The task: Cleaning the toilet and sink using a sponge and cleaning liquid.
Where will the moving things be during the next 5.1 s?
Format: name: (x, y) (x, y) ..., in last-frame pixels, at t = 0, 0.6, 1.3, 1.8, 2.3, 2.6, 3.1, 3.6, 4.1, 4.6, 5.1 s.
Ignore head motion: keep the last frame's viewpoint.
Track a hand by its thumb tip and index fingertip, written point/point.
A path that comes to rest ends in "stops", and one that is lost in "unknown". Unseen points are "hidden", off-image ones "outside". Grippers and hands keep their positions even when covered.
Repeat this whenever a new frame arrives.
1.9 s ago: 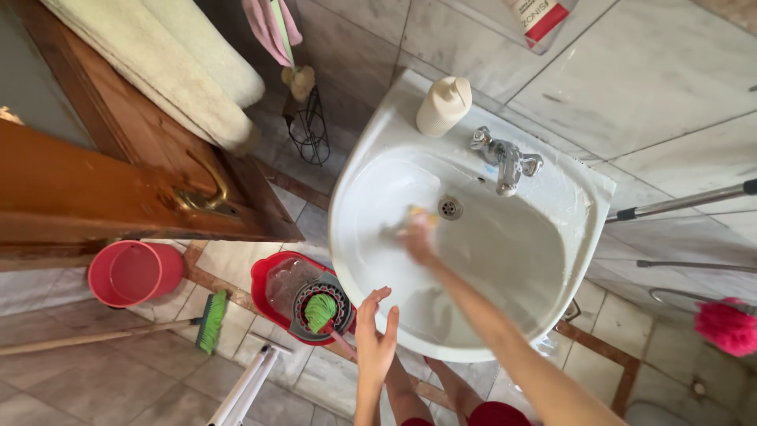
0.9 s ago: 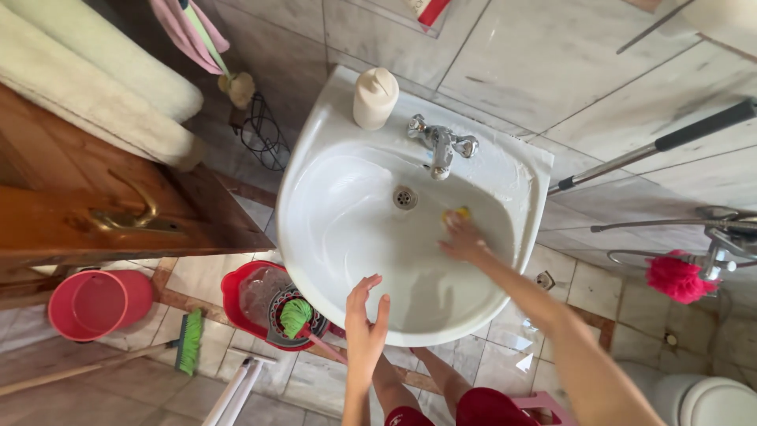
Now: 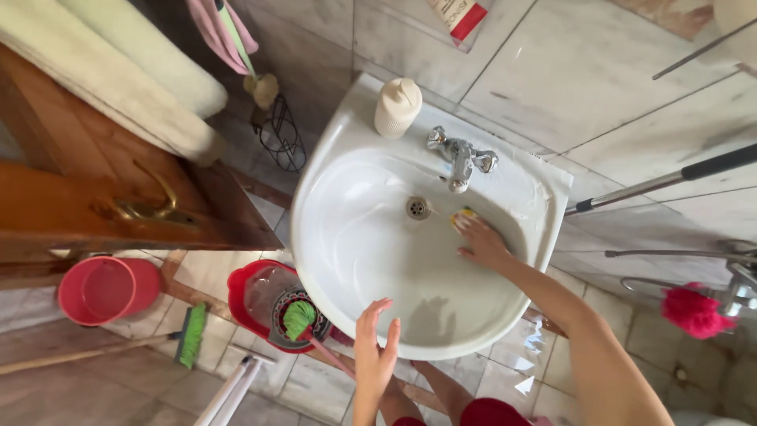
yellow and green sponge: (465, 220) (417, 231) (415, 234) (422, 208) (422, 221) (458, 264) (336, 300) (514, 258) (552, 214) (528, 225) (667, 425)
left hand: (396, 323)/(387, 304) (388, 325)/(380, 306) (392, 307)/(384, 287) (394, 315)/(384, 294) (389, 306)/(381, 288) (375, 311)/(367, 293) (356, 361)/(342, 344) (467, 360)/(456, 341) (477, 355)/(470, 333) (525, 346)/(524, 324) outside/(699, 417)
right hand: (457, 253)/(454, 218) (404, 258)/(408, 227) (396, 258)/(403, 225) (400, 229)/(414, 203) (408, 245)/(419, 215) (441, 294)/(446, 263) (343, 314)/(336, 298) (516, 266)/(509, 266) (549, 228)/(540, 210) (529, 241)/(517, 221) outside/(665, 421)

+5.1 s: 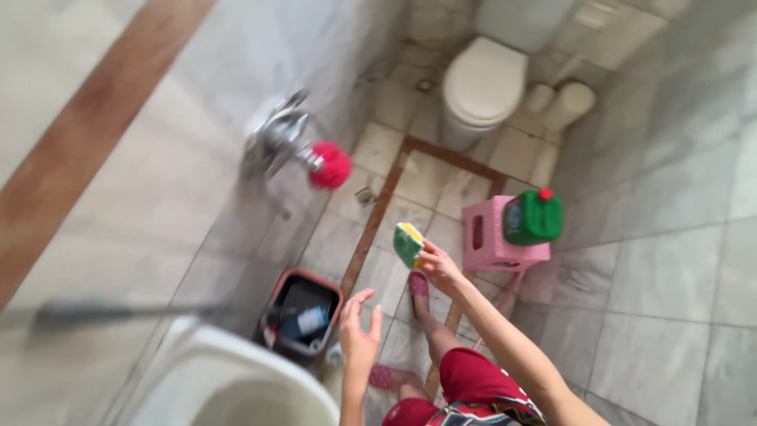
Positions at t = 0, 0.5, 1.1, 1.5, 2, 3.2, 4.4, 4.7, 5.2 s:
yellow and green sponge: (409, 244) (493, 146) (553, 35) outside outside outside outside outside (561, 32)
left hand: (377, 309)/(370, 295) (470, 146)/(467, 134) (480, 20)/(479, 14) outside outside outside outside outside (493, 7)/(489, 7)
right hand: (416, 256)/(408, 239) (505, 156)/(504, 144) (553, 41)/(563, 28) outside outside outside outside outside (555, 35)/(567, 28)

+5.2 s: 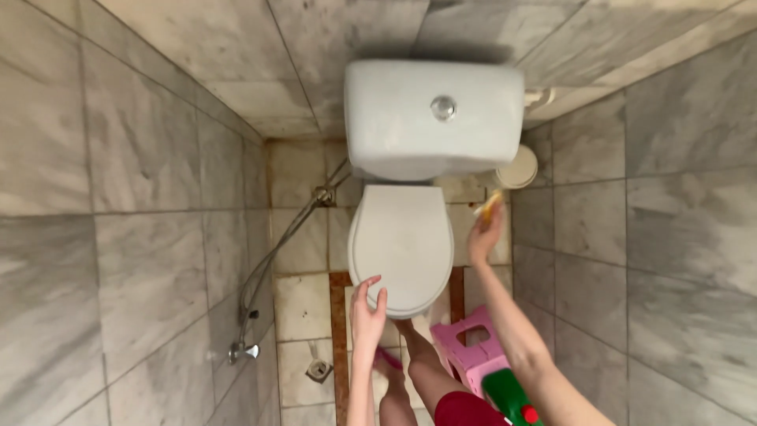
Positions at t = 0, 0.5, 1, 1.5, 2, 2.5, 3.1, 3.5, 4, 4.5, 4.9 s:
yellow and green sponge: (490, 207) (410, 224) (405, 208) (406, 190) (405, 195) (363, 240) (428, 258) (426, 288) (436, 209) (457, 280) (477, 286)
left hand: (381, 287)/(375, 275) (367, 309)/(363, 299) (371, 306)/(368, 297) (361, 294)/(359, 286) (364, 293)/(362, 285) (357, 314)/(353, 305) (369, 330)/(365, 322) (382, 319)/(376, 310) (382, 313)/(376, 303) (385, 311)/(381, 308) (395, 288)/(393, 285)
right hand: (482, 212)/(497, 200) (406, 240)/(412, 225) (409, 223)/(403, 205) (411, 205)/(401, 186) (407, 201)/(399, 190) (374, 252)/(354, 243) (430, 271)/(421, 251) (430, 300)/(416, 287) (441, 218)/(433, 199) (461, 288)/(463, 270) (478, 294)/(487, 279)

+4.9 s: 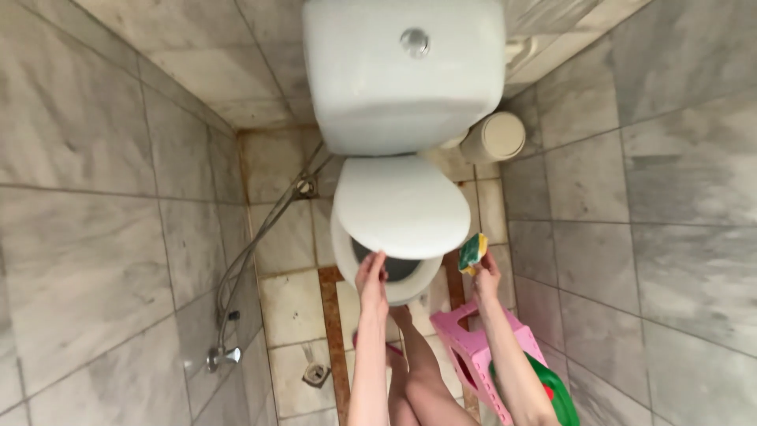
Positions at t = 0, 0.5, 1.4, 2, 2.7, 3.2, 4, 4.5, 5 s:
yellow and green sponge: (473, 252) (447, 156) (385, 141) (361, 136) (437, 127) (345, 153) (346, 146) (452, 143) (411, 166)
white toilet lid: (401, 207) (402, 133) stops
left hand: (383, 254)/(381, 253) (377, 127)/(361, 146) (348, 245)/(344, 247) (340, 247)/(337, 246) (342, 254)/(339, 253) (334, 260)/(331, 258) (357, 248)/(354, 247) (345, 270)/(342, 267) (347, 257)/(346, 256)
right hand: (475, 260)/(483, 245) (441, 168)/(460, 153) (388, 141)/(404, 131) (355, 137)/(369, 123) (439, 130)/(453, 122) (344, 152)/(356, 144) (344, 151)/(361, 137) (454, 146)/(468, 140) (413, 175)/(414, 158)

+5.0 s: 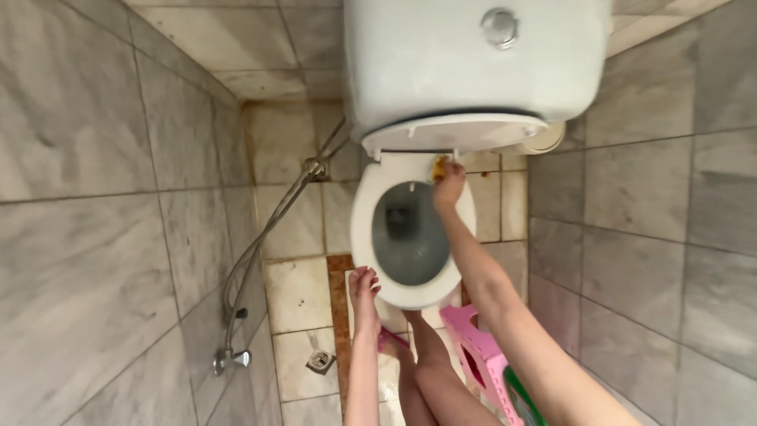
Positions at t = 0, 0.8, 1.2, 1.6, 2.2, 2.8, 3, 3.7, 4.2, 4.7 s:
yellow and green sponge: (441, 168) (404, 165) (370, 188) (363, 202) (359, 237) (373, 280) (422, 297) (454, 197) (435, 168) (425, 179)
left hand: (369, 273)/(366, 269) (360, 273)/(358, 269) (357, 283)/(354, 279) (348, 308)/(346, 303) (351, 338)/(348, 332) (351, 336)/(348, 331) (367, 328)/(364, 323) (375, 312)/(373, 308) (366, 293)/(362, 288) (372, 294)/(365, 286)
right hand: (442, 178)/(445, 159) (409, 174)/(402, 158) (380, 208)/(363, 196) (370, 215)/(355, 207) (357, 252)/(363, 234) (376, 289)/(377, 271) (445, 309)/(421, 289) (464, 205)/(454, 189) (438, 178)/(437, 164) (435, 186)/(430, 175)

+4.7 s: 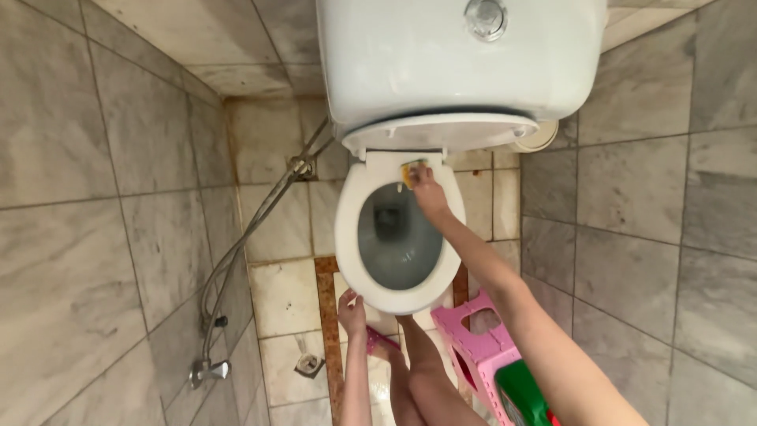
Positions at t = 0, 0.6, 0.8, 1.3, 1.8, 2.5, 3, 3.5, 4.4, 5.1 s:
yellow and green sponge: (413, 174) (478, 257) (494, 287) (503, 268) (488, 174) (446, 142) (423, 144) (447, 151) (428, 152) (474, 145)
white toilet seat ring: (400, 233) (395, 239) (405, 248) (447, 218) (457, 149) (445, 139) (443, 142) (444, 143) (456, 144) (451, 139)
left hand: (359, 295)/(350, 287) (355, 298)/(351, 296) (360, 314)/(355, 308) (388, 249)/(363, 243) (393, 145)/(365, 154) (387, 128)/(357, 145) (388, 135)/(361, 151) (387, 138)/(362, 153) (397, 135)/(373, 151) (396, 135)/(372, 150)
right hand: (423, 181)/(418, 169) (477, 261)/(485, 250) (495, 288)/(498, 280) (504, 278)/(517, 255) (492, 180)/(506, 161) (459, 140)/(468, 137) (433, 143)/(442, 143) (452, 147)/(464, 145) (437, 140)/(437, 145) (490, 138)/(478, 145)

